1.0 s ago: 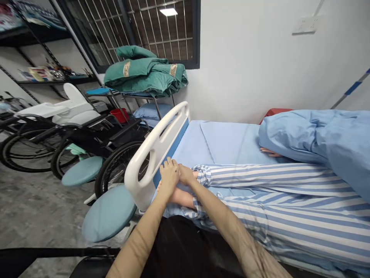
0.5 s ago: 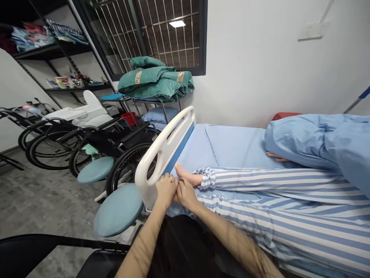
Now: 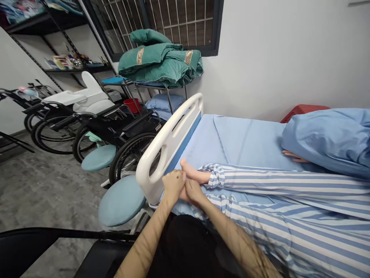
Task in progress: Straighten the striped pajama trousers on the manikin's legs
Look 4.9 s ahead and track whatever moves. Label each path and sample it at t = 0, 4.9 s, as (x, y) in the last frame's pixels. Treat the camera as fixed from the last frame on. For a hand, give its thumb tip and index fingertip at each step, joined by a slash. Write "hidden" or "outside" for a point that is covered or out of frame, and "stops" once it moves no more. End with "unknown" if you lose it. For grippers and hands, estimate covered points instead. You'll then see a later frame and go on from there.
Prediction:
left hand: (181, 172)/(180, 176) (174, 181)/(175, 177)
right hand: (186, 179)/(179, 182) (194, 168)/(193, 169)

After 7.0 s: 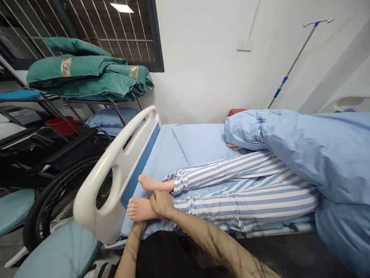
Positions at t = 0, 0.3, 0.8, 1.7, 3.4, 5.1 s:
blue and white striped pajama trousers: (243, 192) (243, 192) (244, 194) (243, 192) (236, 188) (235, 189)
right hand: (151, 196)/(154, 199) (166, 189)/(163, 182) (164, 199)/(162, 182) (199, 197)/(200, 199) (182, 162)/(184, 169) (205, 156)/(208, 162)

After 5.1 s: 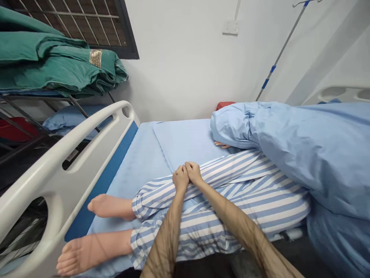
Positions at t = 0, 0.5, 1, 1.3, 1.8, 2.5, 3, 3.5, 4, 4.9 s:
left hand: (184, 167)/(187, 174) (184, 157)/(186, 166) (192, 164)/(193, 170) (193, 158)/(196, 168) (201, 161)/(204, 167) (156, 179)/(158, 183) (142, 173)/(150, 182) (158, 177)/(163, 183) (172, 166)/(174, 175) (184, 166)/(186, 173)
right hand: (186, 163)/(190, 171) (191, 161)/(195, 170) (197, 158)/(201, 166) (203, 158)/(206, 166) (203, 155)/(206, 162) (197, 160)/(198, 166) (159, 175)/(161, 184) (161, 169)/(167, 177) (176, 166)/(179, 175) (186, 161)/(190, 168)

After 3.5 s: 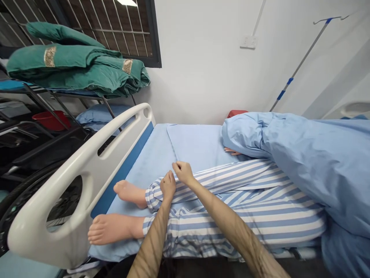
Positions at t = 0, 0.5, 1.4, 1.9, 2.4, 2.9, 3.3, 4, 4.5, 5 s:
left hand: (170, 173)/(174, 179) (184, 165)/(185, 173) (195, 166)/(196, 172) (198, 163)/(198, 171) (208, 165)/(209, 171) (178, 165)/(177, 173) (163, 177)/(165, 184) (169, 172)/(169, 180) (169, 163)/(169, 172) (176, 170)/(177, 178)
right hand: (175, 166)/(179, 173) (187, 165)/(189, 173) (197, 161)/(200, 169) (207, 162)/(212, 169) (211, 158)/(214, 166) (216, 160)/(216, 168) (179, 166)/(181, 173) (169, 170)/(172, 178) (177, 166)/(180, 176) (178, 164)/(182, 173)

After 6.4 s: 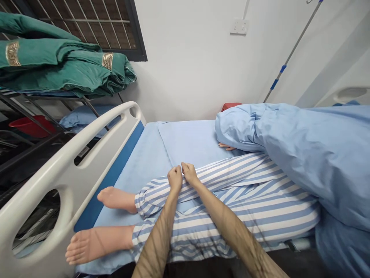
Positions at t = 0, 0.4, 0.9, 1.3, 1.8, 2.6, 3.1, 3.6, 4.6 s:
blue and white striped pajama trousers: (228, 203) (228, 203) (228, 203) (224, 202) (222, 203) (226, 201) (231, 200) (233, 211) (231, 219)
left hand: (178, 163)/(178, 172) (181, 164)/(178, 174) (185, 167)/(183, 174) (186, 162)/(185, 170) (193, 164)/(192, 172) (205, 161)/(207, 168) (188, 166)/(188, 175) (155, 204)/(151, 216) (161, 214)/(157, 230)
right hand: (182, 162)/(184, 171) (185, 163)/(189, 172) (187, 157)/(192, 166) (194, 159)/(195, 168) (196, 150)/(200, 160) (209, 152)/(211, 161) (213, 157)/(212, 165) (188, 183)/(190, 195) (174, 213)/(181, 226)

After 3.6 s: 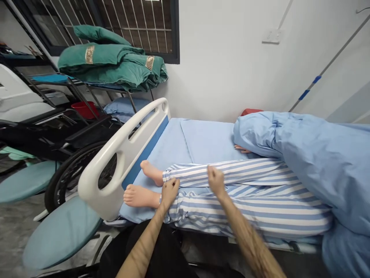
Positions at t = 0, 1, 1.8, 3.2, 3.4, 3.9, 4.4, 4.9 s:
blue and white striped pajama trousers: (243, 195) (241, 200) (236, 195) (237, 195) (238, 196) (235, 193) (238, 198) (237, 198)
left hand: (179, 179)/(174, 187) (185, 186)/(180, 196) (194, 187)/(193, 197) (211, 187)/(211, 200) (213, 187)/(212, 200) (231, 192)/(226, 204) (178, 186)/(172, 196) (185, 186)/(179, 196)
right hand: (208, 167)/(207, 177) (194, 187)/(198, 198) (198, 185)/(200, 196) (222, 186)/(223, 199) (221, 186)/(221, 199) (228, 188)/(229, 199) (209, 183)/(211, 195) (192, 185)/(195, 197)

